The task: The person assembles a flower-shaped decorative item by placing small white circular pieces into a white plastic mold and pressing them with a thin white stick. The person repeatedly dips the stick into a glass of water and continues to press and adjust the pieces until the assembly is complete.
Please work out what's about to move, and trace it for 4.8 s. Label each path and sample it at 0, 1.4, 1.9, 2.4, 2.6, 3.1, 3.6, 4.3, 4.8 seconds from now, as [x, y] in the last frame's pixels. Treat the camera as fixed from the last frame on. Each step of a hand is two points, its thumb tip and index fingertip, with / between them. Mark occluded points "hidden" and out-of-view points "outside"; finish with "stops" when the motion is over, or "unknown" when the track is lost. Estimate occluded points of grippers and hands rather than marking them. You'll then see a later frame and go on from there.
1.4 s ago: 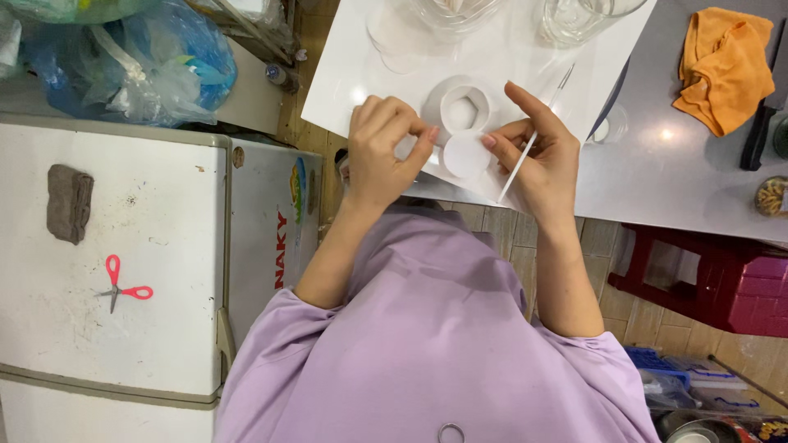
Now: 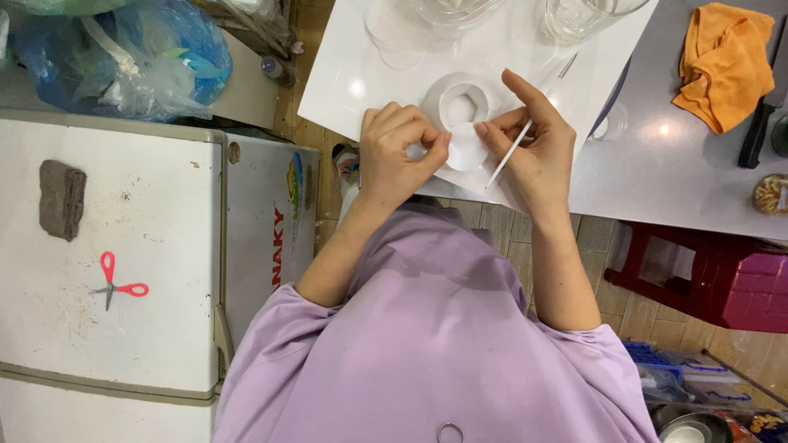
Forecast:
thin white brush stick: [527, 126] [548, 108] [685, 56] [703, 81] [710, 91] [566, 178] [555, 135] [520, 114] [511, 112]
white round flower mold: [462, 106] [472, 102] [474, 97] [474, 97] [474, 97] [476, 98] [456, 85] [448, 90] [448, 90]
glossy white square board: [478, 62] [478, 62] [478, 62] [478, 62] [478, 62] [478, 62] [490, 40] [497, 30] [497, 30]
small white disc: hidden hidden [403, 28] [406, 27] [400, 49] [464, 155] [454, 114] [455, 131] [453, 131]
left hand: [449, 136]/[432, 150] [444, 101]/[437, 77] [406, 17]/outside [398, 5]/outside [395, 55]/[391, 55] [454, 147]/[451, 139] [446, 120]/[434, 125] [440, 118]/[425, 126] [439, 121]/[424, 130]
right hand: [478, 129]/[504, 75] [482, 129]/[496, 84] [676, 21]/[651, 36] unknown

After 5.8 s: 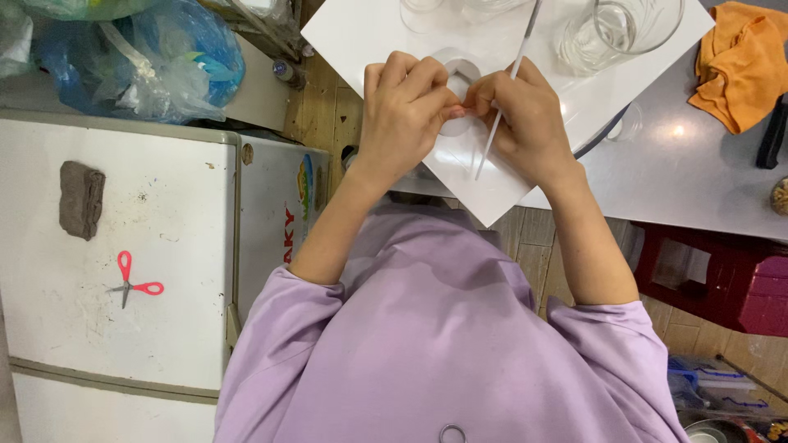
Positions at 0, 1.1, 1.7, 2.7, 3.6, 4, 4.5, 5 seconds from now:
thin white brush stick: [508, 89] [586, 84] [503, 81] [762, 39] [524, 209] [530, 214] [559, 195] [568, 190]
white round flower mold: [458, 84] [449, 74] [455, 84] [476, 106] [474, 101] [479, 95] [496, 79] [496, 79]
glossy white square board: [507, 28] [507, 28] [507, 28] [507, 28] [523, 20] outside outside outside
small white disc: [457, 123] [451, 110] [452, 120] [476, 137] hidden hidden hidden hidden
small white disc: hidden hidden hidden hidden hidden hidden outside [437, 21]
left hand: [464, 112]/[449, 105] [449, 101]/[441, 96] [451, 111]/[441, 100] [464, 127]/[456, 117] [468, 144]/[488, 76] [461, 134]/[492, 65] outside [432, 27]/outside
right hand: [480, 111]/[488, 108] [527, 97]/[525, 67] [465, 111]/[476, 104] [742, 9]/[725, 26] [508, 186]/[516, 187] [524, 184]/[533, 184] [563, 172]/[561, 160] [543, 162]/[549, 150]

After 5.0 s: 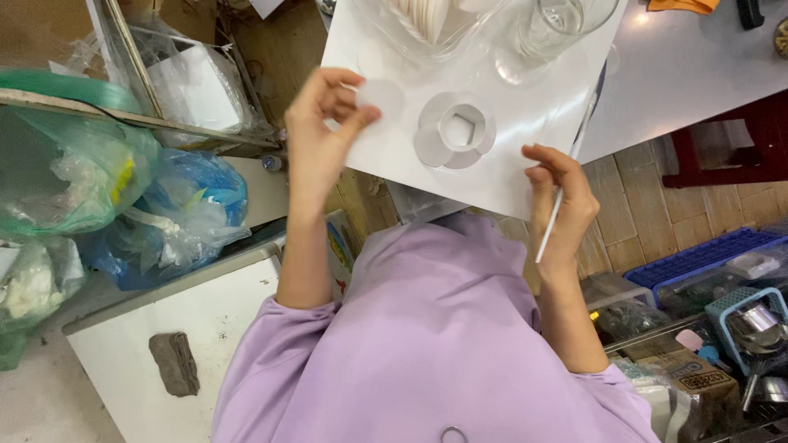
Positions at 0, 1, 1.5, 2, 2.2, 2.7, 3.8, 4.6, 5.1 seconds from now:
thin white brush stick: [566, 178] [518, 155] [515, 144] [494, 136] [490, 136] [505, 130] [615, 2] [531, 205] [523, 179]
white round flower mold: [461, 128] [461, 128] [461, 128] [450, 129] [447, 131] [454, 129] [435, 128] stops
small white disc: [380, 100] [456, 169] [455, 164] [451, 164] [448, 166] [452, 162] [432, 166] [432, 166] hidden
small white disc: hidden hidden hidden hidden hidden hidden [367, 82] [427, 191] [422, 171]
left hand: [382, 113]/[365, 87] [438, 157]/[428, 150] [451, 157]/[449, 148] [453, 158]/[442, 154] [449, 159]/[440, 154] [440, 150]/[437, 141] [371, 86]/[352, 59] [411, 174]/[421, 164] [409, 167]/[408, 160]
right hand: [532, 166]/[532, 153] [472, 146]/[502, 157] [463, 147]/[493, 147] [471, 155]/[481, 157] [464, 158]/[486, 164] [481, 150]/[492, 153] outside/[596, 8] [505, 185]/[500, 180] [484, 186]/[483, 164]

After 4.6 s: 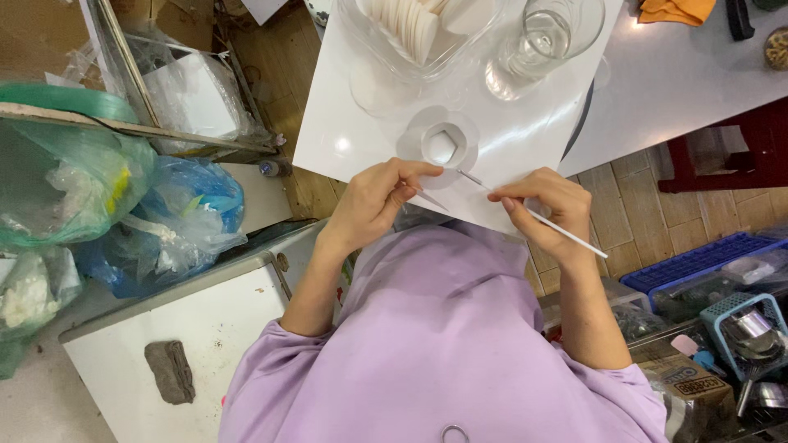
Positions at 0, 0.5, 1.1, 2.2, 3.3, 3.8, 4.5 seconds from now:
thin white brush stick: [533, 214] [526, 188] [500, 180] [498, 151] [498, 138] [500, 144] [602, 18]
white round flower mold: [442, 144] [442, 144] [442, 144] [442, 144] [449, 132] [453, 135] [449, 129]
small white disc: [430, 199] [425, 179] [440, 182] [443, 166] [447, 164] [448, 166] [443, 158]
left hand: [414, 183]/[424, 172] [412, 175]/[412, 169] [426, 172]/[414, 168] [426, 153]/[415, 156] [450, 158]/[438, 149] [446, 160]/[434, 148] [367, 75]/[359, 72]
right hand: [507, 194]/[502, 189] [487, 195]/[486, 173] [457, 181]/[463, 167] [456, 146]/[485, 158] [453, 156]/[461, 146] [465, 160]/[467, 153] [585, 4]/[579, 29]

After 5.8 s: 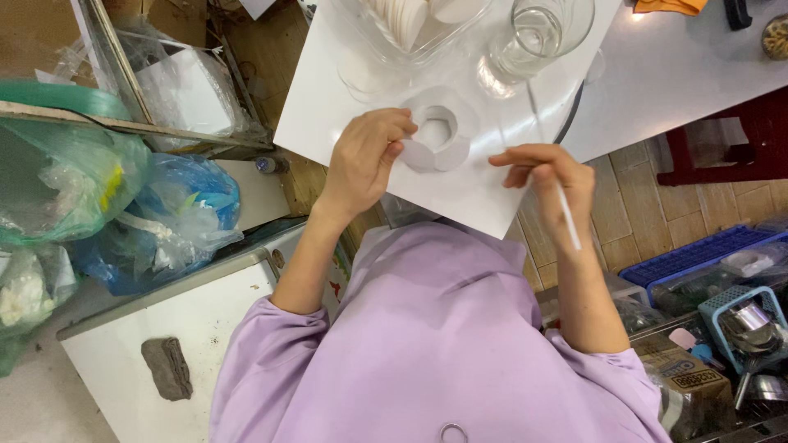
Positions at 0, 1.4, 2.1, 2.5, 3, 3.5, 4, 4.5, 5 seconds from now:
thin white brush stick: [552, 166] [486, 150] [483, 144] [475, 142] [566, 124] [658, 8] [514, 194] [507, 199] [541, 189]
small white disc: [416, 154] [430, 171] [433, 169] [430, 169] [425, 170] hidden hidden hidden hidden
left hand: [405, 140]/[401, 141] [412, 154]/[392, 152] [433, 159]/[421, 157] [430, 161]/[422, 157] [429, 158]/[417, 155] [440, 163]/[426, 149] [435, 154]/[420, 137] [434, 153]/[420, 134] [382, 65]/[364, 30]
right hand: [526, 159]/[511, 151] [444, 148]/[472, 156] [441, 158]/[458, 155] [457, 159]/[464, 161] [541, 122]/[520, 94] [619, 16]/[609, 24] [488, 181]/[489, 175] [480, 185]/[479, 180] [525, 173]/[510, 157]

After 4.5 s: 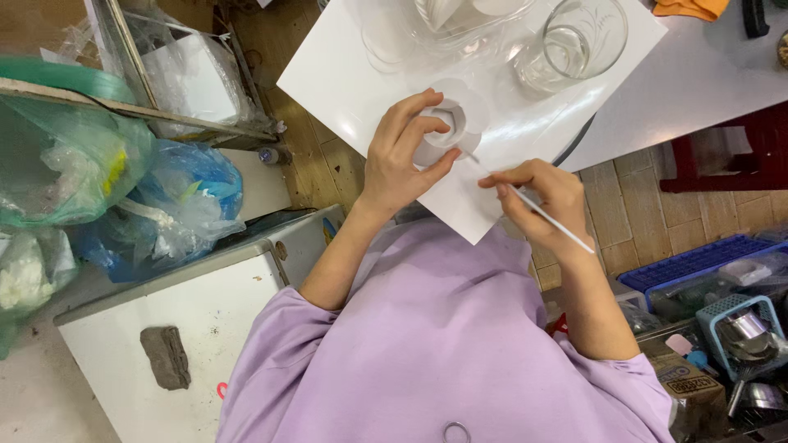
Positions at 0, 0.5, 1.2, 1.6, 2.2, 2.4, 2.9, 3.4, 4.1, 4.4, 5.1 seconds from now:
thin white brush stick: [527, 199] [563, 190] [543, 172] [522, 152] [514, 147] [513, 147] [523, 154] [496, 134] [525, 136] [523, 141] [512, 133]
white round flower mold: [442, 124] [452, 125] [452, 125] [452, 125] [452, 125] [452, 125] [452, 125] [453, 124] [461, 117] [457, 119] [458, 124]
small white disc: hidden [379, 60] [423, 125] [461, 165] [459, 162] [457, 162] [458, 158] [450, 159] [458, 150] [454, 151] [451, 158]
left hand: [454, 149]/[442, 129] [406, 57]/[391, 20] [405, 119]/[398, 107] [442, 158]/[425, 157] [442, 154]/[427, 155] [445, 155]/[436, 151] [458, 150]/[452, 145] [448, 151]/[444, 140] [459, 146]/[454, 133] [461, 145]/[448, 140] [447, 148]/[444, 138]
right hand: [500, 183]/[499, 179] [548, 174]/[532, 156] [502, 164]/[511, 157] [479, 141]/[509, 152] [474, 134]/[502, 148] [473, 135]/[502, 151] [476, 157]/[498, 156] [480, 147]/[489, 147] [483, 140]/[492, 133] [483, 138]/[488, 133] [472, 148]/[473, 136]

